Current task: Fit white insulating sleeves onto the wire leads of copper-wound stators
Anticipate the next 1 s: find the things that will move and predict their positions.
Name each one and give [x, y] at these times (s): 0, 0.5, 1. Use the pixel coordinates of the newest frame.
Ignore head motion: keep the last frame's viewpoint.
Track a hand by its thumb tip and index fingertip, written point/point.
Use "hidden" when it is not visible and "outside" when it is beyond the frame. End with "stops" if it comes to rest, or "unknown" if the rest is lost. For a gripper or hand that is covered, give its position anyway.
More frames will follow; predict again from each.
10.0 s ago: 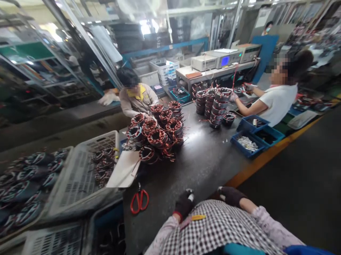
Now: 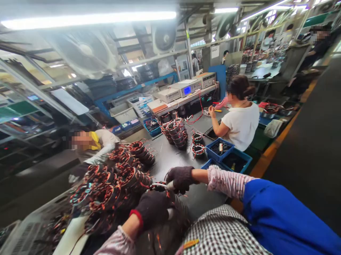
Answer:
stack of copper-wound stators: [164, 202] [157, 200] [159, 200]
right hand: [171, 193]/[170, 195] [160, 188]/[163, 188] [162, 188]/[165, 186]

